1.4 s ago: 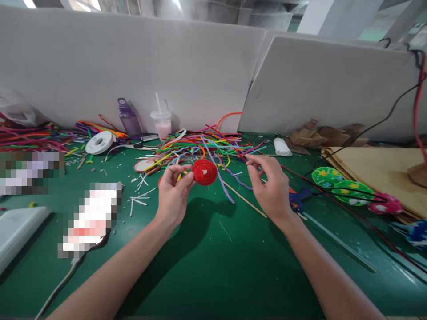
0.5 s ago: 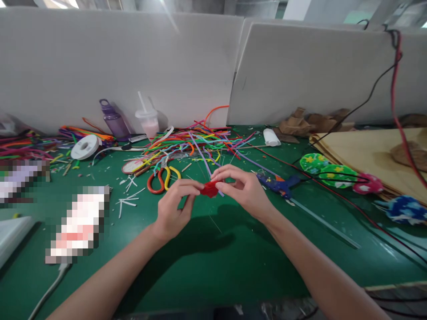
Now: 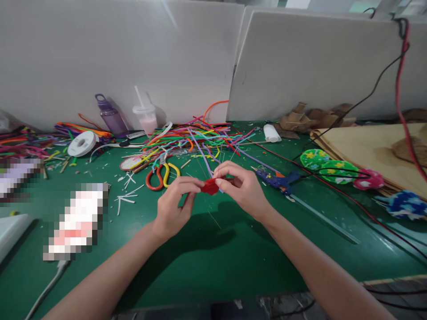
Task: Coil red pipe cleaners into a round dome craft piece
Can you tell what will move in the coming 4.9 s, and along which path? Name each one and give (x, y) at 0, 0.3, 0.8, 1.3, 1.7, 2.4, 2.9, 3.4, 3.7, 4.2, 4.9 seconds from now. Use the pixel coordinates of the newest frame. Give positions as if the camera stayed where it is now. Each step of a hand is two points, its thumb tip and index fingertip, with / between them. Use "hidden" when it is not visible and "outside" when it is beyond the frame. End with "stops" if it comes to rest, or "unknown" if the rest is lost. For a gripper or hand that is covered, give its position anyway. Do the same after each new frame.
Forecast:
red coiled pipe cleaner dome with wire spokes: (210, 187) (210, 185) (205, 185) (202, 185) (203, 184) (207, 183) (211, 178) (211, 181) (207, 180) (209, 180) (197, 171)
left hand: (195, 191)/(201, 192) (199, 189)/(203, 180) (201, 188)/(205, 186) (202, 190)/(205, 185) (204, 189)/(204, 189) (202, 188)/(199, 168) (197, 177)/(198, 175) (200, 180)/(202, 186) (196, 177)/(200, 182) (197, 178)/(199, 185) (189, 171)/(186, 175)
right hand: (217, 180)/(217, 184) (217, 179)/(218, 183) (211, 185)/(208, 188) (210, 186)/(207, 190) (209, 187)/(207, 192) (215, 180)/(213, 184) (221, 171)/(222, 177) (218, 174)/(220, 180) (216, 175)/(213, 174) (215, 176)/(213, 172) (211, 175)/(208, 175)

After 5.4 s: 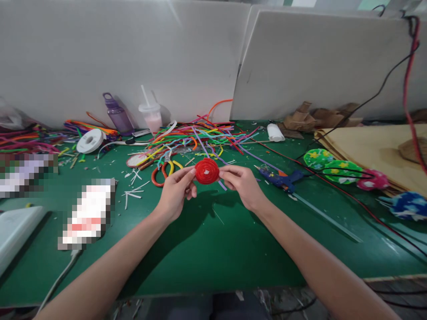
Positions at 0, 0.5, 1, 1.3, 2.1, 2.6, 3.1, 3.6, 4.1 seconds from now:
left hand: (198, 170)/(200, 170) (202, 177)/(202, 166) (201, 178)/(203, 168) (204, 180)/(204, 167) (205, 180)/(203, 167) (205, 175)/(202, 175) stops

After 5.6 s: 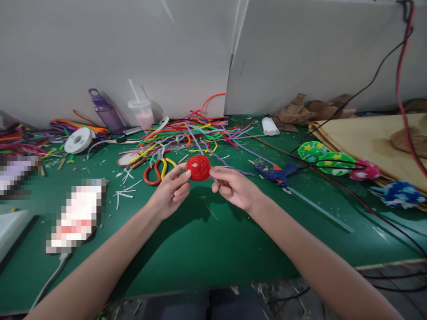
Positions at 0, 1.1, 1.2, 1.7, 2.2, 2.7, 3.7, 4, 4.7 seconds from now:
red coiled pipe cleaner dome with wire spokes: (198, 168) (201, 170) (201, 170) (199, 169) (203, 174) (204, 178) stops
left hand: (192, 173)/(192, 167) (196, 175)/(196, 170) (196, 175)/(196, 169) (191, 170)/(193, 163) (196, 173)/(199, 165) (196, 174)/(200, 171) (196, 175)/(202, 166) (198, 180)/(201, 163) (197, 180)/(200, 163)
right hand: (207, 172)/(210, 172) (212, 169)/(217, 174) (211, 169)/(217, 174) (230, 152)/(231, 151) (214, 170)/(208, 170) (214, 176)/(212, 180) (214, 176)/(214, 178) (213, 176)/(214, 178) (210, 179)/(212, 178)

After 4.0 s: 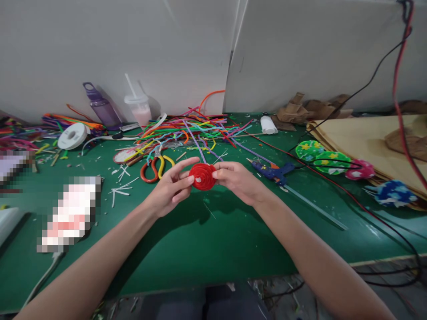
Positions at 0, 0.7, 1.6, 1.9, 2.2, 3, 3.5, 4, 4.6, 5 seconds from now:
red coiled pipe cleaner dome with wire spokes: (203, 176) (201, 177) (207, 173) (208, 180) (208, 182) (210, 193) (209, 193) (209, 194) (208, 182) (209, 181)
left hand: (196, 178)/(199, 160) (195, 178)/(198, 161) (197, 176)/(198, 159) (196, 176)/(197, 162) (195, 176)/(195, 160) (203, 191)/(207, 166) (202, 188)/(205, 166) (202, 190)/(206, 168) (201, 182)/(198, 159) (200, 182)/(199, 157)
right hand: (210, 174)/(212, 176) (207, 177)/(209, 175) (212, 169)/(216, 171) (213, 177)/(218, 176) (213, 178)/(219, 177) (217, 192)/(221, 190) (215, 192)/(220, 190) (216, 192)/(220, 190) (214, 182)/(218, 180) (215, 180)/(220, 178)

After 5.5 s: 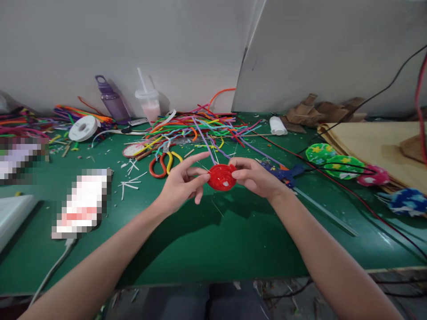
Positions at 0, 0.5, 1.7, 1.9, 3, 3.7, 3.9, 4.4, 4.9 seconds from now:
red coiled pipe cleaner dome with wire spokes: (222, 177) (220, 179) (224, 176) (221, 175) (214, 184) (211, 179) (212, 180) (212, 180) (207, 168)
left hand: (212, 175)/(210, 155) (210, 179)/(209, 156) (215, 183)/(214, 158) (206, 174)/(209, 164) (210, 176)/(216, 162) (207, 172)/(212, 162) (208, 173)/(215, 164) (207, 172)/(210, 161) (201, 164)/(199, 151)
right hand: (230, 176)/(233, 172) (228, 177)/(231, 175) (232, 174)/(235, 171) (228, 176)/(230, 174) (219, 182)/(217, 181) (222, 171)/(217, 163) (222, 168)/(221, 169) (223, 165)/(220, 159) (222, 163)/(220, 159)

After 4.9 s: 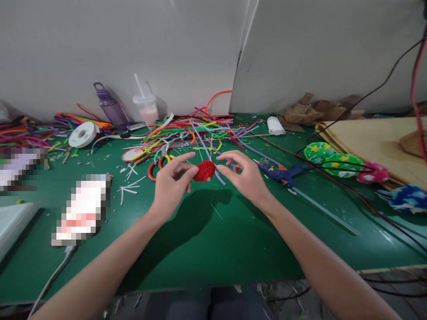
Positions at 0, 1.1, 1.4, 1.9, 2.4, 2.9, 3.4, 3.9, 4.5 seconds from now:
left hand: (198, 168)/(196, 155) (206, 175)/(191, 170) (205, 176)/(191, 170) (205, 177)/(190, 167) (204, 174)/(188, 165) (201, 169)/(190, 163) (204, 175)/(195, 155) (206, 174)/(197, 156) (198, 174)/(196, 160)
right hand: (219, 166)/(217, 162) (213, 178)/(208, 176) (212, 180)/(205, 179) (213, 181)/(204, 179) (214, 180)/(205, 172) (210, 177)/(209, 171) (213, 175)/(208, 167) (215, 175)/(209, 169) (209, 179)/(206, 163)

